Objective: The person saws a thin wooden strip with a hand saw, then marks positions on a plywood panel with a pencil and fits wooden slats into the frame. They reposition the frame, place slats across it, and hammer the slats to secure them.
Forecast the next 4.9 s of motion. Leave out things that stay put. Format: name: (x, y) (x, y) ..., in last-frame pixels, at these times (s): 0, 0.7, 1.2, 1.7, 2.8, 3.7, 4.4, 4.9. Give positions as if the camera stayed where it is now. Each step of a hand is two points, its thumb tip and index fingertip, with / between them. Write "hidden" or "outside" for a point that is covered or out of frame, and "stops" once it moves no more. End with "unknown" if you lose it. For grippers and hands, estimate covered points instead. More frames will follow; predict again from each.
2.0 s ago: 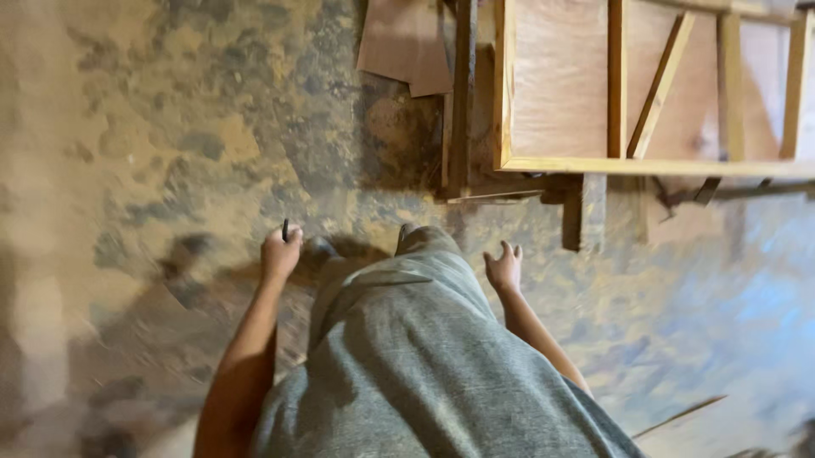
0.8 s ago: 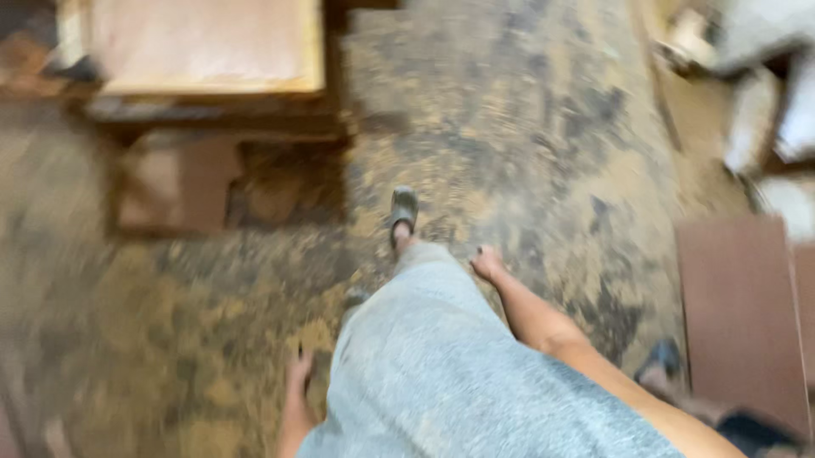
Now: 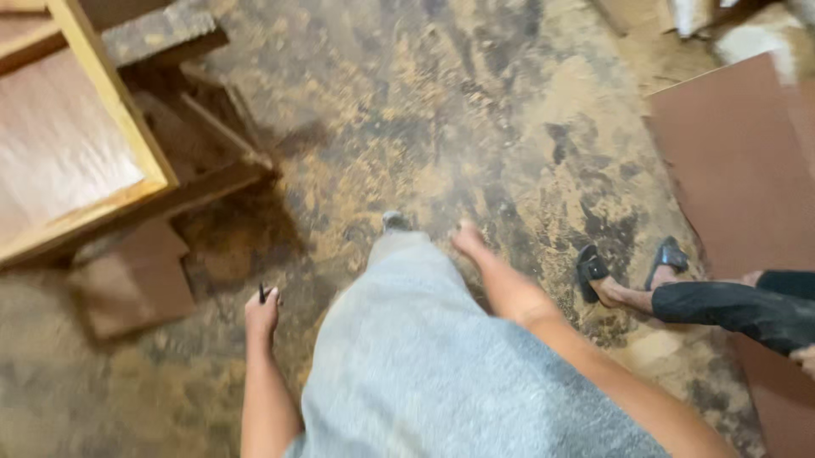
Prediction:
black pencil: (262, 294) (291, 320) (303, 394) outside (220, 433) (165, 354) hidden hidden
left hand: (280, 280)/(279, 281) (300, 303)/(297, 311) (310, 380)/(310, 386) (373, 450)/(374, 457) (218, 418)/(229, 418) (154, 349)/(163, 342) (151, 324)/(157, 323) (174, 312)/(178, 305)
right hand: (444, 230)/(453, 222) (406, 187)/(408, 174) (388, 239)/(390, 221) (437, 299)/(440, 279) (289, 255)/(289, 234) (101, 252)/(95, 241) (85, 180)/(83, 176) (44, 145)/(41, 144)

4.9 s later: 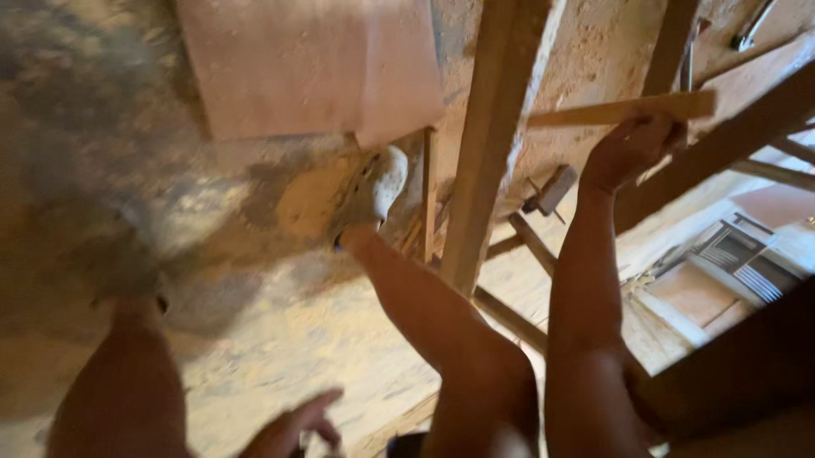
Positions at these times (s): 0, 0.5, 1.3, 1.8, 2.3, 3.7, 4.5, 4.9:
black pencil: hidden hidden (690, 435) (669, 432) (668, 391) (686, 435) (582, 423) (555, 434)
pale wooden slat: (620, 111) outside outside outside outside outside stops
left hand: (330, 386)/(327, 345) outside (690, 433)/(709, 423) (659, 439)/(686, 432) (648, 400)/(685, 390) (653, 441)/(715, 428) (579, 423)/(595, 418) (555, 427)/(569, 429)
right hand: (630, 109)/(634, 102) outside outside outside/(606, 451) (599, 450)/(613, 438) outside outside (562, 410)/(568, 400)

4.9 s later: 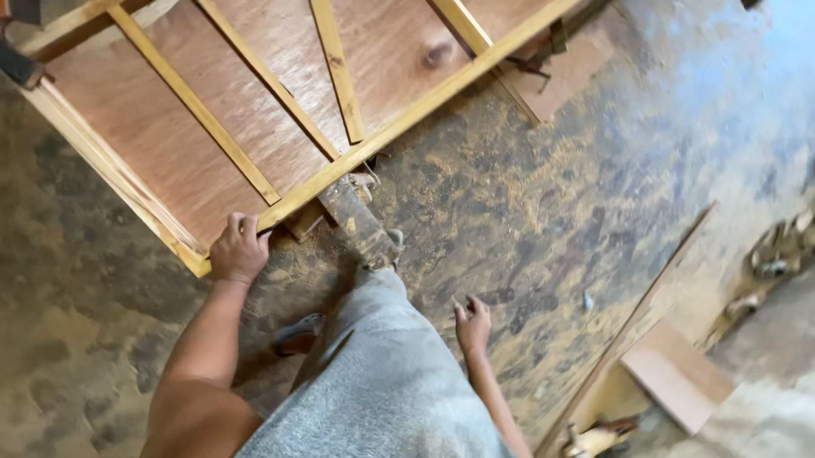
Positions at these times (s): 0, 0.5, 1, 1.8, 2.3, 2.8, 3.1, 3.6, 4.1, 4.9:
black pencil: (262, 234) (270, 205) (356, 127) (281, 108) (330, 75) (350, 70) (349, 65) (310, 97) (271, 129) (280, 122)
pale wooden slat: (194, 104) (194, 104) (194, 104) (194, 104) (194, 104) (194, 104) (194, 104) (194, 104) (242, 73) (250, 73)
thin bark-edged wooden slat: (265, 76) (265, 76) (265, 76) (248, 68) (302, 34) (316, 32) (318, 33) (321, 37) (340, 21) (343, 25)
knotted wooden slat: (335, 61) (335, 61) (319, 9) (364, 17) (374, 14) (374, 5) (374, 1) stops
left hand: (271, 234)/(256, 219) (278, 205)/(266, 193) (363, 128)/(336, 114) (296, 106)/(252, 98) (330, 82)/(296, 58) (351, 76)/(319, 57) (348, 69)/(314, 49) (270, 105)/(208, 106) (276, 126)/(246, 118) (286, 116)/(251, 109)
right hand: (458, 303)/(470, 294) (402, 142)/(409, 134) (314, 112)/(329, 78) (383, 59)/(390, 47) (398, 60)/(405, 43) (403, 57)/(411, 40) (401, 51)/(408, 34) (360, 76)/(369, 51) (370, 89)/(373, 56) (375, 89)/(373, 52)

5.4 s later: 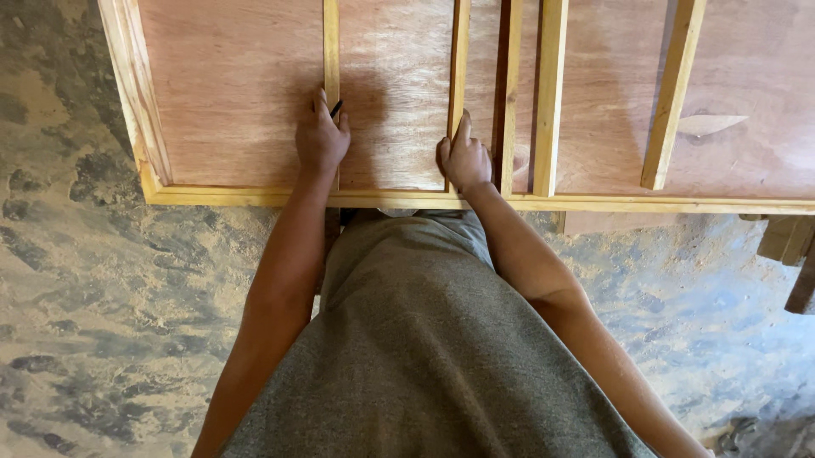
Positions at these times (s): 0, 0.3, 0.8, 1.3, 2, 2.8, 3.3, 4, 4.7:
black pencil: (336, 109) (334, 107) (324, 104) (483, 130) (579, 133) (577, 134) (570, 135) (578, 137) (530, 152)
pale wooden slat: (332, 70) (331, 66) (333, 65) (383, 78) (383, 78) (383, 78) (383, 78) hidden hidden
knotted wooden slat: (509, 79) (509, 79) (509, 79) (496, 59) (604, 68) (601, 72) (603, 70) (614, 72) (562, 65)
thick wooden slat: (550, 81) (550, 81) (550, 81) (543, 70) (756, 111) (762, 86) (781, 88) stops
thick wooden slat: (674, 80) (674, 80) (674, 80) (674, 80) (674, 80) (674, 80) (674, 80) outside outside
left hand: (347, 108)/(316, 77) (346, 108)/(316, 78) (345, 112)/(302, 81) (492, 140)/(460, 101) (572, 135)/(571, 94) (575, 139)/(569, 105) (576, 137)/(571, 104) (589, 137)/(582, 108) (542, 158)/(521, 129)
right hand: (444, 139)/(469, 106) (444, 138)/(468, 104) (448, 149)/(480, 122) (533, 131)/(546, 126) (698, 163)/(709, 169) (717, 138)/(733, 135) (662, 136)/(680, 117) (766, 154)/(788, 138) outside

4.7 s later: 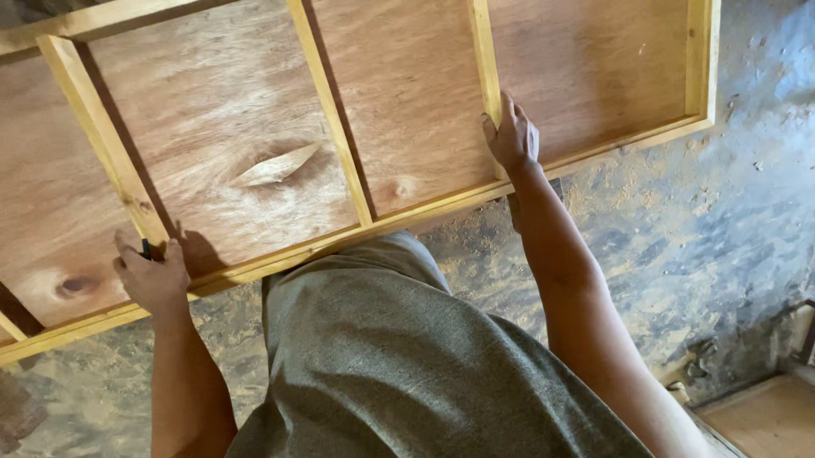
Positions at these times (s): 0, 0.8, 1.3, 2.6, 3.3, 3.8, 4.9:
black pencil: (146, 248) (143, 263) (203, 209) (306, 164) outside (326, 1) (339, 1)
thick wooden slat: (330, 108) (330, 108) (330, 108) (369, 94) (360, 68) (364, 78) (377, 101)
thick wooden slat: (488, 74) (530, 64) (526, 52) stops
left hand: (174, 244)/(114, 233) (168, 255)/(110, 253) (225, 199)/(173, 185) (320, 166)/(295, 130) outside outside outside
right hand: (486, 117)/(504, 89) (519, 103)/(538, 81) (412, 123)/(439, 86) (382, 137)/(385, 83) (373, 131)/(375, 86) (375, 130)/(380, 90) (390, 201)/(403, 175)

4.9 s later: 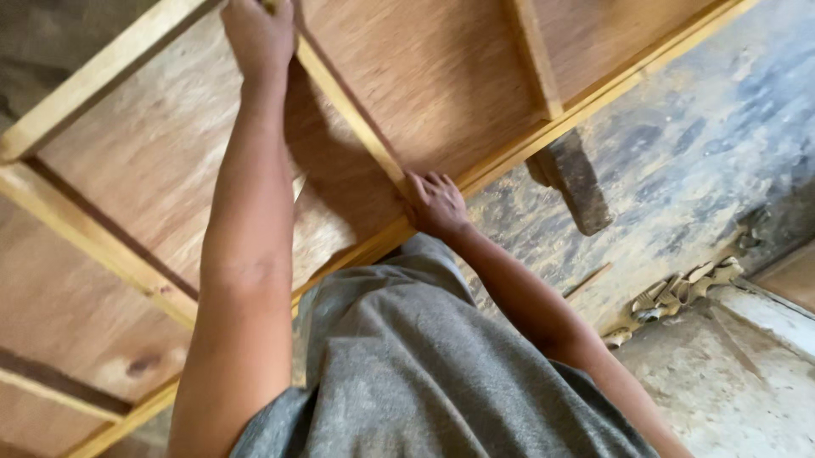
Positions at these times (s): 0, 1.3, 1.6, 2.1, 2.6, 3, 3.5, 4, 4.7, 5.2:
black pencil: (269, 6) (195, 249) (131, 312) (117, 258) (130, 247) (131, 260) (263, 311) (256, 311) (244, 306) outside
knotted wooden slat: (102, 248) (102, 248) (107, 253) (94, 266) (84, 259) (126, 288) (146, 266) (140, 254) (125, 257) (79, 264)
thick wooden slat: (350, 112) (327, 96) stops
left hand: outside (213, 233)/(192, 232) (141, 293)/(125, 298) (129, 245)/(90, 235) (129, 235)/(103, 224) (136, 249)/(110, 243) (270, 313)/(258, 303) (269, 314)/(253, 303) (255, 302)/(242, 298) outside
right hand: (396, 203)/(402, 171) (534, 85)/(549, 84) (428, 118)/(440, 103) (173, 308)/(161, 257) (186, 292)/(158, 246) (189, 293)/(168, 247) (207, 283)/(187, 238) (214, 283)/(194, 241) (195, 285)/(175, 240) (20, 220)/(22, 165)

